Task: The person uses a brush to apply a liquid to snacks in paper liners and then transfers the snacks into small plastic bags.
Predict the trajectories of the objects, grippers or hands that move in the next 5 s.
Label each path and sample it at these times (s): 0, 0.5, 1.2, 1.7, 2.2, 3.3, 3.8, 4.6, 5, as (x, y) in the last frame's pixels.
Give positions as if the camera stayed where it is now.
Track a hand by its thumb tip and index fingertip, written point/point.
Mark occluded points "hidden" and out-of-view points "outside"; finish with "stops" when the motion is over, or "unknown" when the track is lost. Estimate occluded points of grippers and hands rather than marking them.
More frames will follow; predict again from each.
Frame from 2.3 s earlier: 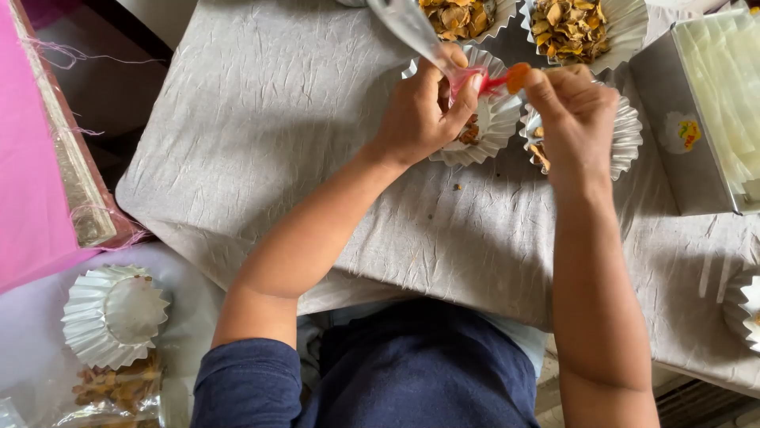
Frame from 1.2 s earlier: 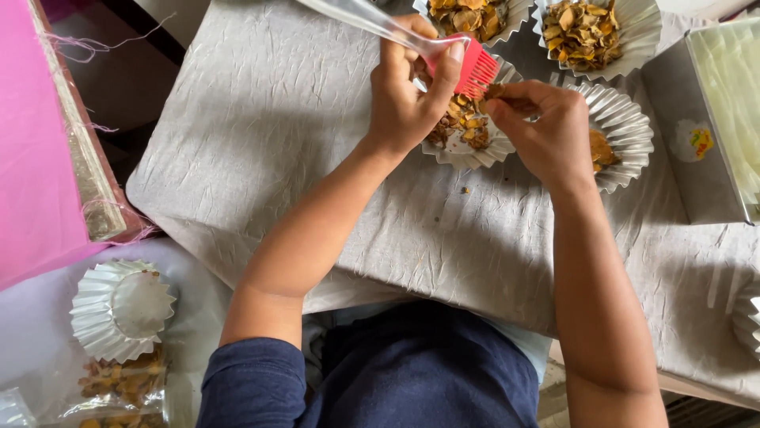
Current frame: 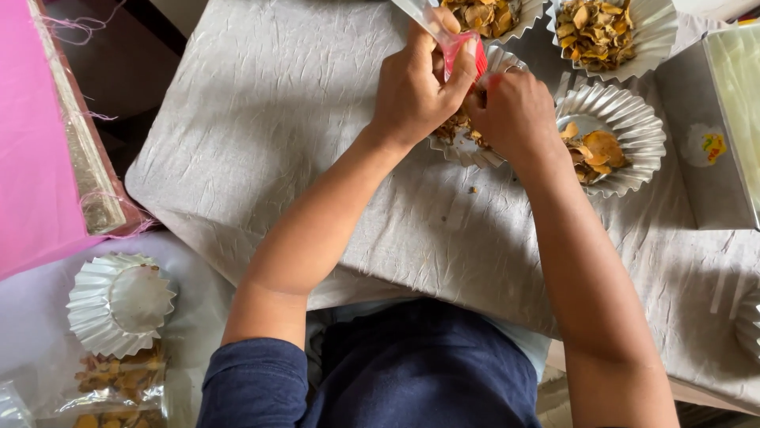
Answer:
red silicone brush with clear handle: (435, 26) (455, 52) (428, 27) (426, 33) (426, 31) (415, 22) (424, 22) (431, 23) (432, 24)
left hand: (472, 48)/(459, 35) (501, 84)/(491, 66) (479, 46)/(465, 42) (477, 52)/(462, 42) (481, 56)/(466, 45) (471, 40)/(451, 29) (471, 39)/(451, 25) (474, 43)/(458, 33) (472, 43)/(457, 32)
right hand: (482, 98)/(502, 116) (534, 75)/(527, 68) (470, 127)/(468, 94) (502, 111)/(506, 86) (540, 88)/(535, 72) (450, 143)/(440, 101) (505, 110)/(510, 92) (506, 133)/(512, 113) (493, 130)/(494, 148)

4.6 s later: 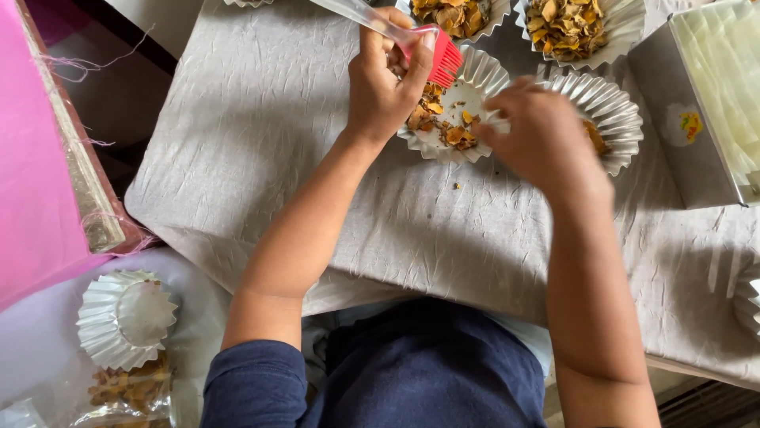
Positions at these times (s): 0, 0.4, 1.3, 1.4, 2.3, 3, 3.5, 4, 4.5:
red silicone brush with clear handle: (387, 27) (389, 29) (385, 27) (375, 25) (373, 35) (389, 26) stops
right hand: (476, 126)/(482, 106) (468, 125)/(470, 142) (521, 103)/(529, 72) (461, 113)/(464, 89) (486, 88)/(482, 83) (577, 134)/(598, 89) (451, 142)/(461, 125) (482, 91)/(479, 80) (502, 73)/(497, 62)

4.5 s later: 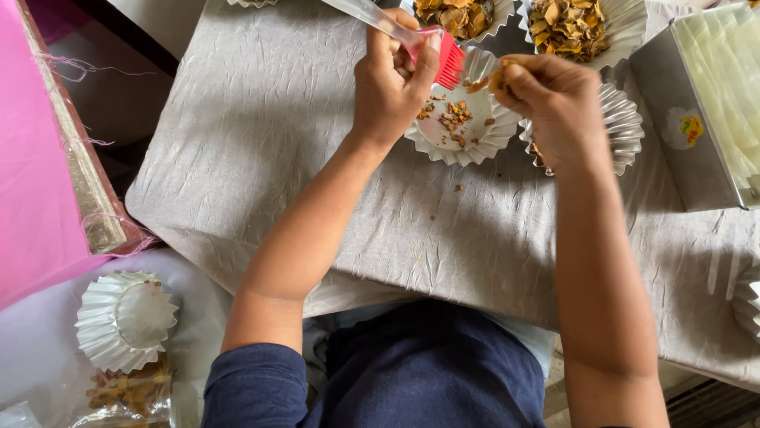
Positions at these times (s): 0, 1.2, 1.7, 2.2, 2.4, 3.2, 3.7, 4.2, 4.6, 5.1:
red silicone brush with clear handle: (394, 29) (437, 38) (424, 30) (383, 24) (385, 27) (386, 21) (413, 34) (389, 21) (387, 21) (377, 14)
left hand: (435, 43)/(419, 35) (466, 67)/(457, 51) (450, 52)/(439, 37) (413, 35)/(396, 16) (414, 33)/(391, 18) (418, 28)/(397, 23) (446, 48)/(434, 34) (424, 32)/(410, 20) (425, 33)/(409, 21) (416, 27)/(397, 15)
right hand: (508, 75)/(502, 63) (568, 96)/(564, 74) (569, 83)/(570, 66) (420, 127)/(447, 79) (422, 125)/(427, 92) (440, 114)/(439, 107) (499, 82)/(495, 77) (548, 71)/(549, 55) (587, 119)/(588, 117) (419, 122)/(420, 105)

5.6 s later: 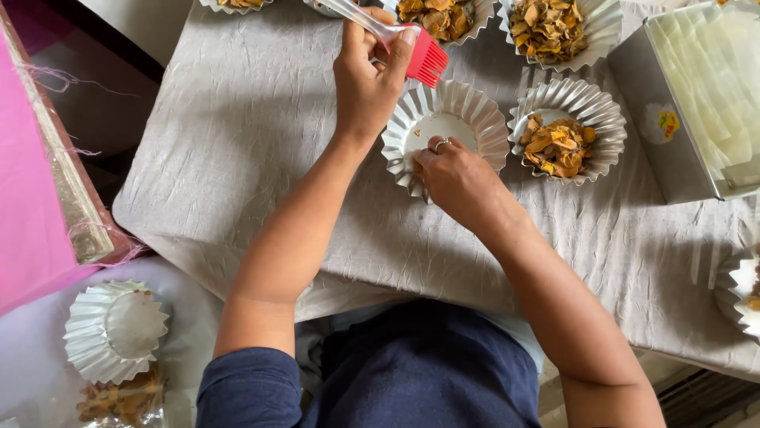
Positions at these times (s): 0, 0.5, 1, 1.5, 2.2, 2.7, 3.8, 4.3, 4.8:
red silicone brush with clear handle: (374, 26) (393, 40) (387, 41) (445, 77) (373, 45) (374, 39) (357, 0) hidden hidden
left hand: (410, 35)/(394, 26) (427, 60)/(416, 42) (413, 53)/(402, 40) (442, 115)/(441, 104) (385, 50)/(377, 43) (390, 45)/(379, 39) (386, 6)/outside unknown
right hand: (421, 171)/(427, 176) (467, 120)/(463, 109) (554, 119)/(553, 104) (508, 104)/(511, 92) (397, 156)/(429, 129) (417, 127)/(421, 143) (431, 214)/(436, 180) (426, 212)/(434, 200) (433, 222)/(435, 214)

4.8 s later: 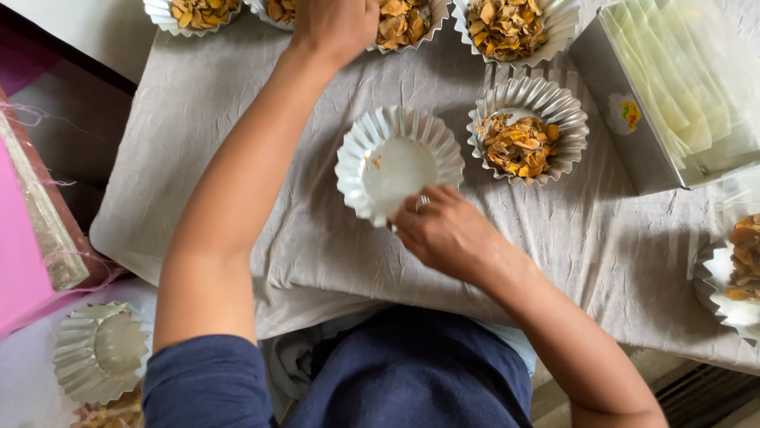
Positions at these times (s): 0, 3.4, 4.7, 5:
fluted metal tin: (399, 165) (700, 277) stops
fluted metal tin of dried slices: (527, 130) (331, 99) (378, 104) (378, 104)
left hand: (357, 2)/(351, 21) (393, 132)/(394, 121) (484, 146)/(489, 105) (465, 175)/(486, 118)
right hand: (398, 234)/(401, 225) outside (462, 215)/(587, 41) (456, 175)/(567, 53)

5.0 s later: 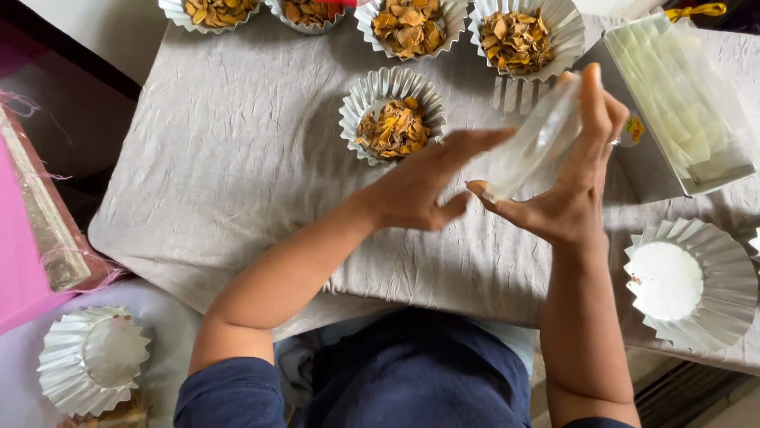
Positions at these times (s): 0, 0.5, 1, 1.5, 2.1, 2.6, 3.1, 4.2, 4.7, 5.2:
fluted metal tin of dried slices: (392, 115) (392, 115) (392, 115) (425, 130) (446, 136) (446, 138) (439, 148) stops
small clear plastic bag: (534, 143) (475, 149) (477, 163) (513, 133) (497, 126) (489, 133) (502, 135) (497, 133) stops
handful of dried snack slices: hidden hidden hidden hidden (447, 146) (437, 146) (433, 140) (443, 117) (446, 115) (448, 123)
left hand: (477, 188)/(502, 135) (458, 156)/(467, 153) (447, 164)/(477, 153) (439, 180)/(446, 168) (434, 180)/(445, 128) (432, 178)/(442, 137) (420, 152)/(428, 136) (445, 130)/(450, 115) (458, 140)/(456, 111) (458, 142)/(464, 115)
right hand: (471, 188)/(588, 79) (436, 200)/(507, 95) (442, 184)/(474, 117) (476, 165)/(519, 90) (463, 178)/(508, 80) (460, 196)/(504, 86) (471, 169)/(504, 88) (460, 162)/(503, 81) (450, 165)/(493, 85) (449, 165)/(494, 85)

